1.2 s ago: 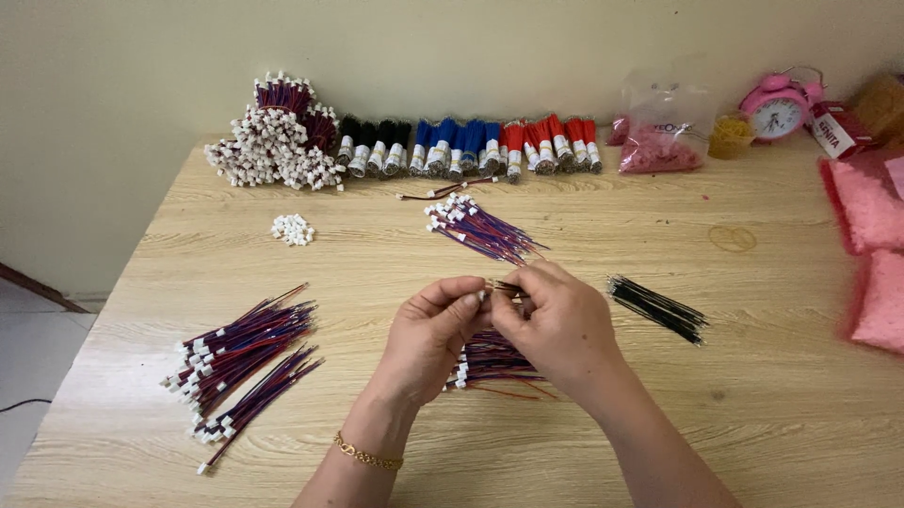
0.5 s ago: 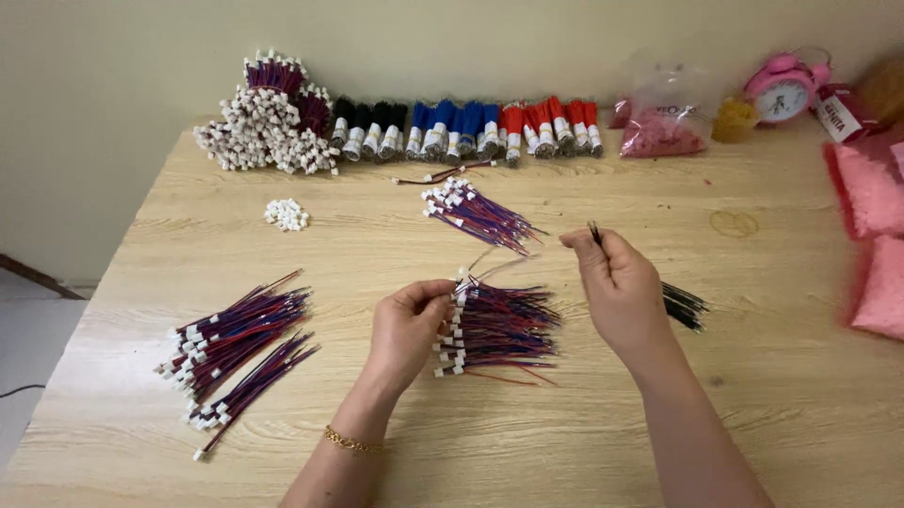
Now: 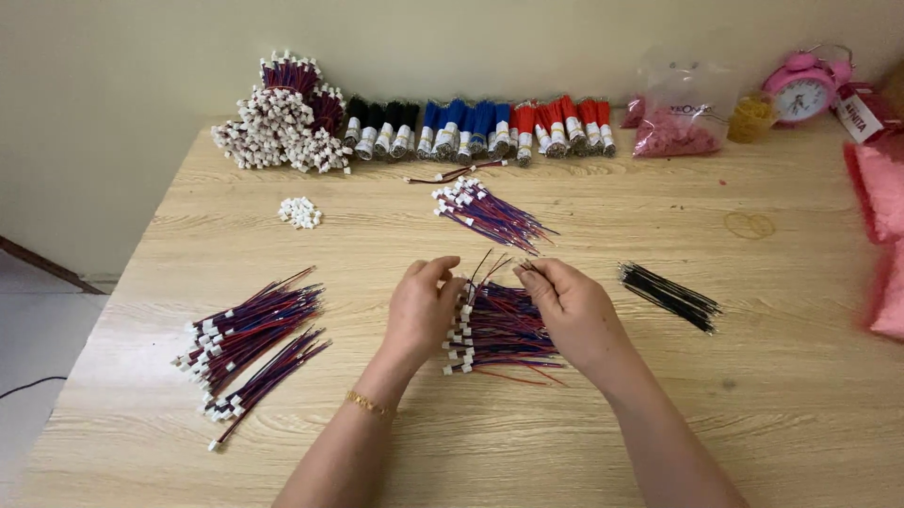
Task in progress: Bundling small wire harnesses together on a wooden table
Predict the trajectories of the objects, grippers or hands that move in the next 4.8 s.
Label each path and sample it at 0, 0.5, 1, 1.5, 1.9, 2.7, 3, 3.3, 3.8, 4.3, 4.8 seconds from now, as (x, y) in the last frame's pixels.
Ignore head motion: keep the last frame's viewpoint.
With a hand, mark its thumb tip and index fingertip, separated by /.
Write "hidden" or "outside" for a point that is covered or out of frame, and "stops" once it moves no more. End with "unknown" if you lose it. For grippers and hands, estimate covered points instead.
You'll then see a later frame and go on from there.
bunch of black wires: (534, 270) (531, 275) (508, 292) (609, 265) (570, 277) (497, 299) (483, 294) (492, 272) (490, 278) (499, 278) (533, 246)
red and blue wire harness with white connector: (480, 274) (488, 277) (475, 293) (416, 283) (402, 355) (471, 304) (460, 299) (458, 291) (458, 290) (476, 286) (485, 223)
left hand: (460, 279)/(456, 259) (474, 288)/(473, 275) (472, 304)/(469, 294) (380, 303)/(378, 297) (349, 348)/(344, 318) (456, 308)/(465, 306) (445, 298)/(453, 297) (444, 278)/(451, 279) (440, 280)/(457, 276) (466, 280)/(478, 280) (477, 223)/(474, 213)
right hand: (525, 275)/(518, 280) (524, 280)/(515, 274) (486, 299)/(486, 283) (579, 258)/(579, 248) (493, 314)/(486, 306) (482, 312)/(475, 309) (468, 305)/(463, 304) (467, 283)/(466, 278) (467, 281)/(471, 283) (478, 283)/(482, 289) (527, 241)/(518, 253)

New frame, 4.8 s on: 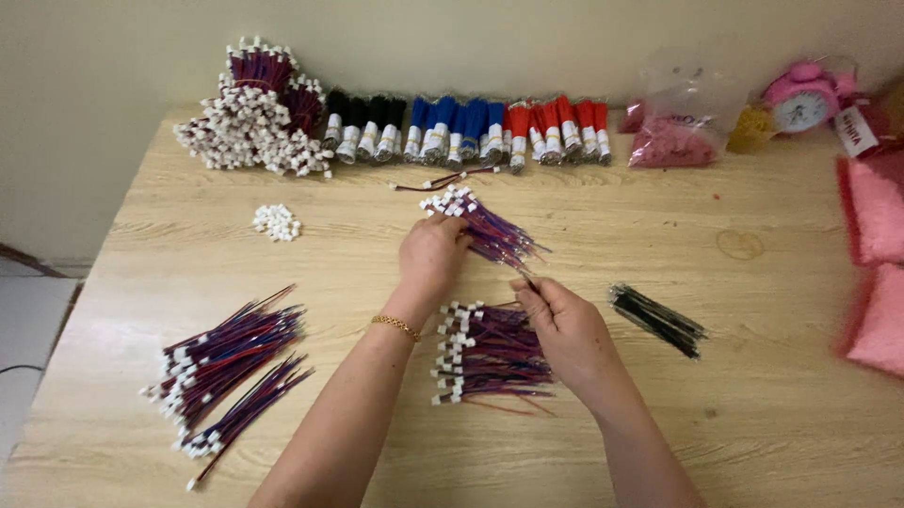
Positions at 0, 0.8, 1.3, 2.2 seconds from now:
bunch of black wires: (531, 284) (500, 306) (503, 335) (517, 341)
red and blue wire harness with white connector: (477, 237) (456, 260) stops
red and blue wire harness with white connector: hidden (470, 303) (483, 324) (480, 333)
left hand: (469, 239)/(466, 227) (471, 303)/(469, 288) (478, 323)/(479, 320) (464, 333)/(460, 307)
right hand: (525, 281)/(514, 288) (502, 306)/(492, 299) (497, 339)/(486, 336) (499, 341)/(501, 342)

